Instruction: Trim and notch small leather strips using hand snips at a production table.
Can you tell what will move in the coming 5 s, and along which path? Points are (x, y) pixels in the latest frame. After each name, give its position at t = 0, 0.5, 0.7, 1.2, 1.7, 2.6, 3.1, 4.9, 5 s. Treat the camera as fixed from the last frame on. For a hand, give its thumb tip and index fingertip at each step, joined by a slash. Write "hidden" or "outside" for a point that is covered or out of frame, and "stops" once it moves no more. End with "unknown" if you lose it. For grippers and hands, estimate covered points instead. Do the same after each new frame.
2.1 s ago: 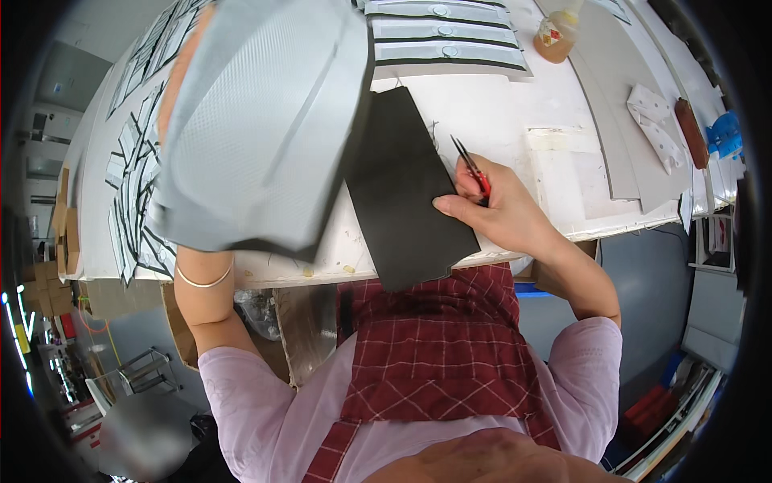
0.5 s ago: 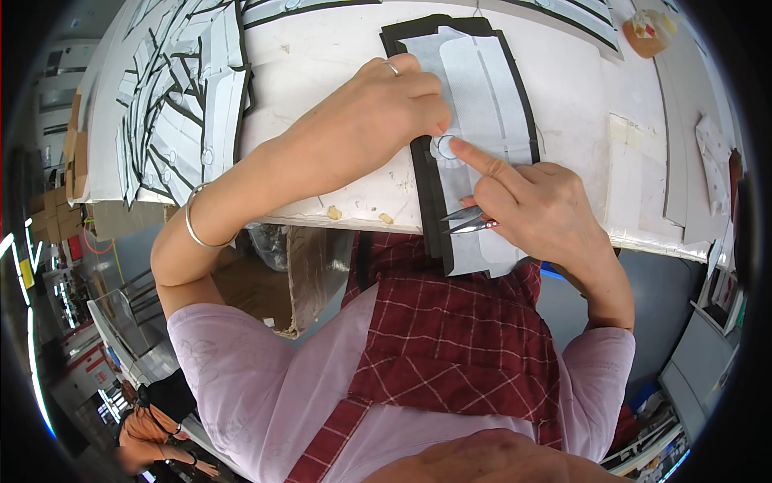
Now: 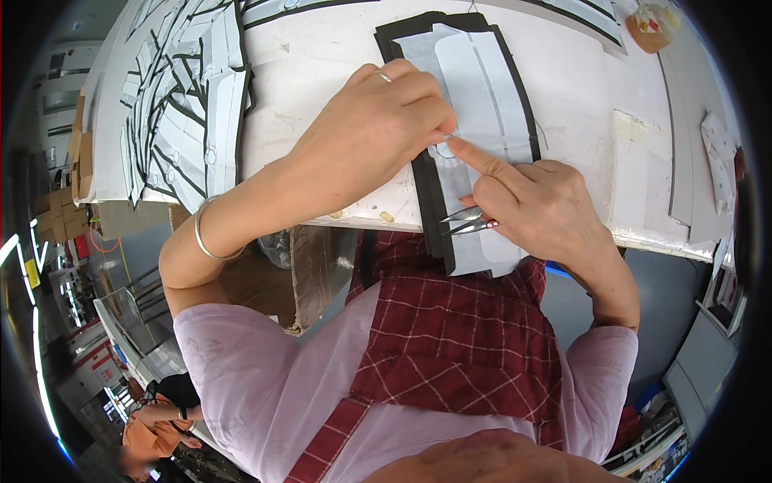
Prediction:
red-handled thread snips: (473, 220) (473, 220) (472, 220) (473, 222) (475, 223) (476, 222) (478, 221) (474, 107) (474, 105)
left hand: (430, 135)/(434, 125) (427, 126)/(426, 111) (430, 135)/(431, 126) (425, 129)/(422, 122) (432, 130)/(428, 118) (442, 130)/(433, 121) (393, 131)/(385, 114) (423, 123)/(420, 112) (424, 122)/(420, 112)
right hand: (489, 196)/(505, 198) (480, 197)/(519, 205) (483, 198)/(513, 202) (486, 198)/(503, 198) (481, 198)/(506, 199) (484, 196)/(508, 200) (480, 199)/(512, 203) (453, 127)/(503, 112) (451, 126)/(503, 112)

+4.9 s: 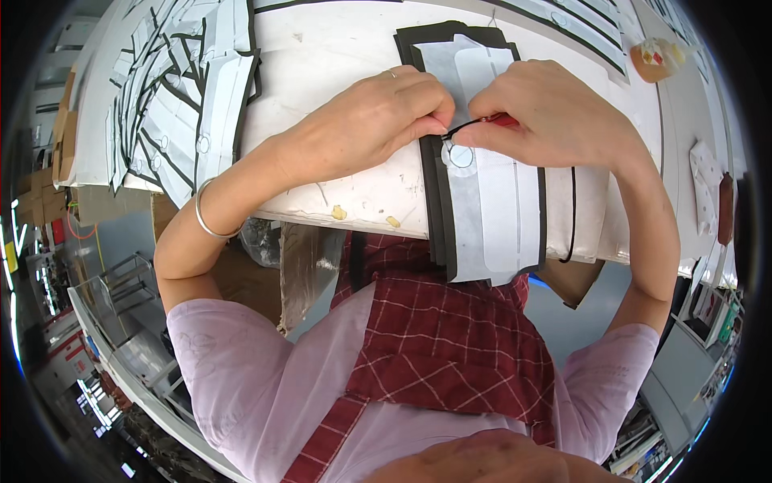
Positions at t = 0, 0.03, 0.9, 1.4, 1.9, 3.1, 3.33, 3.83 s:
red-handled thread snips: (485, 120) (485, 118) (535, 159) (496, 123) (516, 188) (573, 217) (567, 228) (616, 178)
black leather panel with pale backing: (485, 157) (485, 157) (485, 157) (453, 157) (339, 105) hidden hidden hidden
left hand: (434, 130)/(432, 119) (435, 130)/(432, 119) (233, 178)/(243, 155) (350, 57)/(350, 17) (308, 77)/(318, 50) (80, 141)/(87, 135) (115, 108)/(122, 101) (493, 98)/(505, 88)
right hand: (464, 137)/(511, 128) (462, 136)/(511, 127) (515, 188)/(538, 178) (466, 167)/(512, 142) (507, 192)/(529, 194) (534, 177)/(559, 206) (533, 190)/(556, 217) (598, 174)/(605, 174)

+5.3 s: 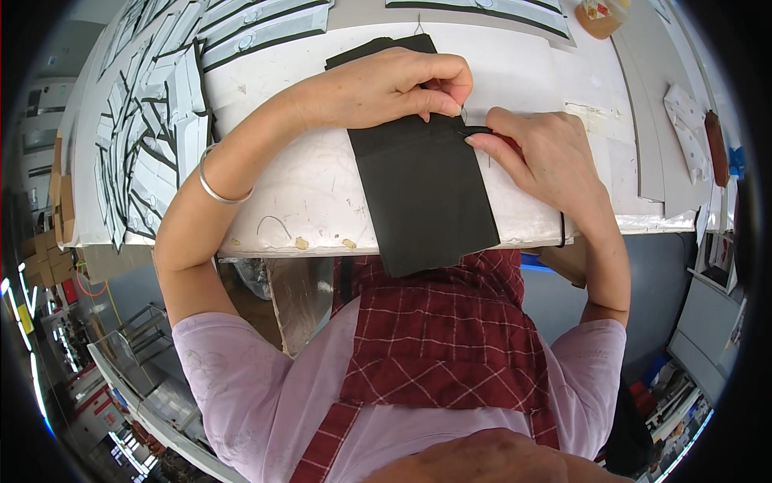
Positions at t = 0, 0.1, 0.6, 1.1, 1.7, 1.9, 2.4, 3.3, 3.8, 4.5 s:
red-handled thread snips: (492, 133) (493, 135) (510, 230) (441, 208) (444, 193) (440, 155) (419, 88) (450, 110) (468, 114) (497, 189)
black leather panel with pale backing: (420, 163) (420, 163) (420, 163) (420, 163) (390, 156) (364, 133) (341, 131) (351, 149) outside (400, 139)
left hand: (457, 109)/(444, 105) (459, 111)/(446, 109) (283, 290)/(295, 268) (384, 163)/(417, 135) (360, 107)/(361, 93) (325, 80)/(324, 63) (357, 88)/(355, 80) (380, 79)/(347, 93) outside (298, 113)/(304, 96)
right hand: (473, 140)/(508, 141) (473, 142)/(508, 145) (502, 233)/(506, 195) (427, 228)/(440, 187) (431, 212)/(434, 188) (410, 177)/(445, 168) (390, 138)/(414, 111) (399, 159)/(438, 145) (441, 137)/(463, 138) (469, 186)/(493, 181)

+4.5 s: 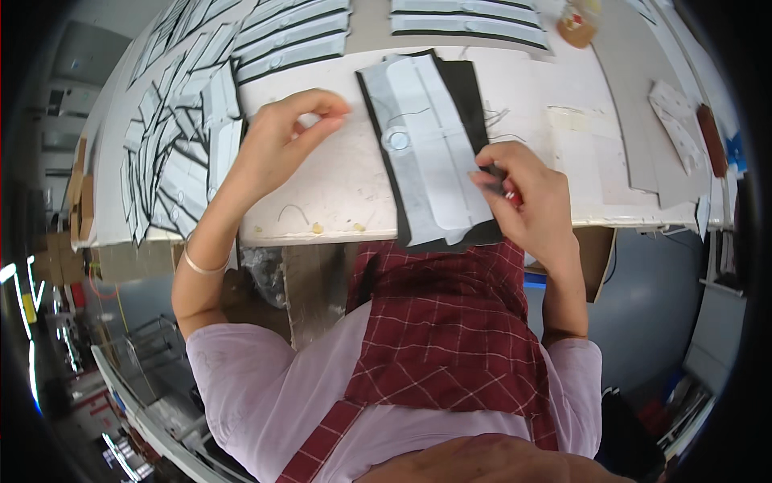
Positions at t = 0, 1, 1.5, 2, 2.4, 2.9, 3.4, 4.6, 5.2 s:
red-handled thread snips: (502, 184) (429, 215) (430, 215) (429, 215) (429, 215) (430, 215) (430, 216) (437, 213) (424, 106)
left hand: (337, 124)/(341, 111) (359, 122)/(359, 115) (378, 133)/(377, 131) (382, 131)/(374, 131) (380, 124)/(374, 124) (386, 131)/(378, 131) (358, 137)/(354, 123) (371, 140)/(368, 132) (377, 131)/(374, 123)
right hand: (478, 183)/(499, 177) (441, 215)/(450, 199) (441, 214)/(450, 201) unknown

